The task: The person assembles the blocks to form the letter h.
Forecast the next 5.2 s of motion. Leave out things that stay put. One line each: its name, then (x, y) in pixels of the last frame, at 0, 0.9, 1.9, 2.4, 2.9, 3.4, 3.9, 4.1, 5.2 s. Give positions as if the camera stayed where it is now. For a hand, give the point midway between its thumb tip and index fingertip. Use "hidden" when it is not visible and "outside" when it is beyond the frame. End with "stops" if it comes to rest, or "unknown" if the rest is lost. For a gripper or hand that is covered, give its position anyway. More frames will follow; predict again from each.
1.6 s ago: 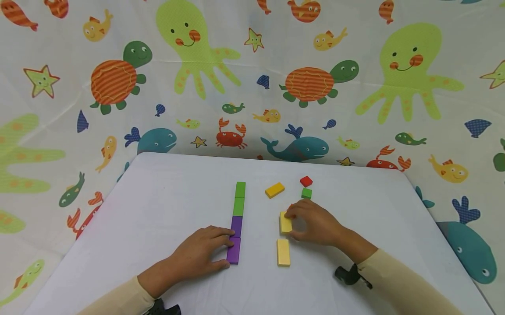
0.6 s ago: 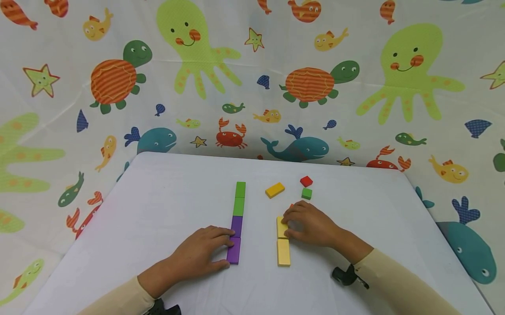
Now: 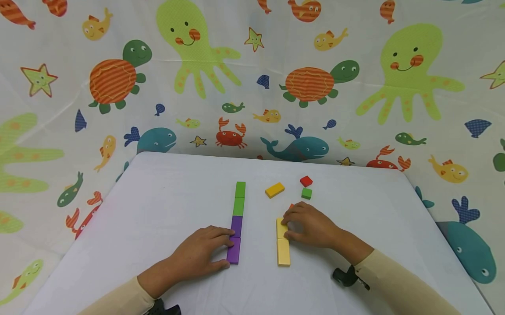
golden yellow rectangular block: (275, 190) (275, 190) (274, 190) (274, 191) (274, 192) (265, 194) (259, 200) (258, 202) (254, 206)
right hand: (279, 233) (278, 200) (274, 192) (274, 192) (273, 194) (265, 195) (259, 202) (258, 204) (253, 208)

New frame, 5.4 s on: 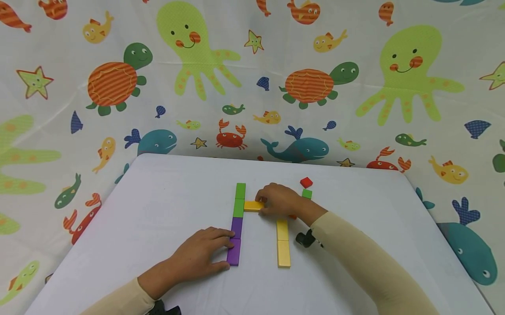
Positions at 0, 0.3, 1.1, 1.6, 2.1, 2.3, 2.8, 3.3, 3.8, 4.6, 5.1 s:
small orange square block: (294, 217) (294, 217) (294, 217) (292, 211) (290, 210) (286, 207) (276, 204) (272, 204) stops
right hand: (253, 208) (259, 205) (282, 211) (287, 215) (285, 213) (281, 211) (271, 207) (266, 206) (264, 207) (257, 210) (258, 208)

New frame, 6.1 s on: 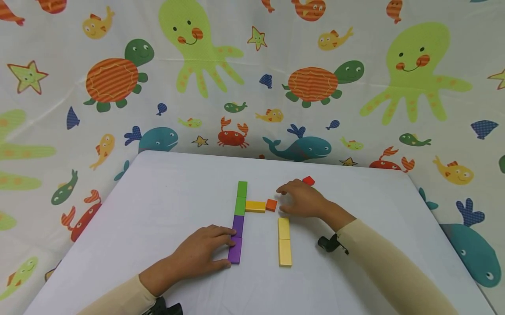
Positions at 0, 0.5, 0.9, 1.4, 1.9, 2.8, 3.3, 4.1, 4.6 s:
small green square block: (310, 193) (310, 193) (309, 193) (309, 194) (305, 196) (286, 203) (283, 205) stops
right hand: (274, 203) (291, 199) (301, 197) (307, 198) (303, 198) (284, 206) (282, 208) (283, 204) (299, 186)

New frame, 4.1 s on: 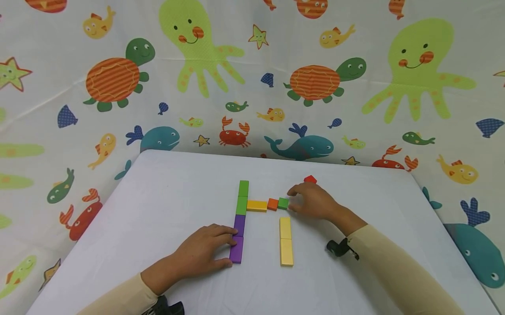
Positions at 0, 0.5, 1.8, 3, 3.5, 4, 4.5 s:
small red square block: (310, 179) (309, 180) (310, 183) (294, 200) (287, 208) (287, 211) (285, 213)
right hand: (284, 203) (300, 185) (308, 186) (292, 205) (285, 213) (284, 215) (283, 217)

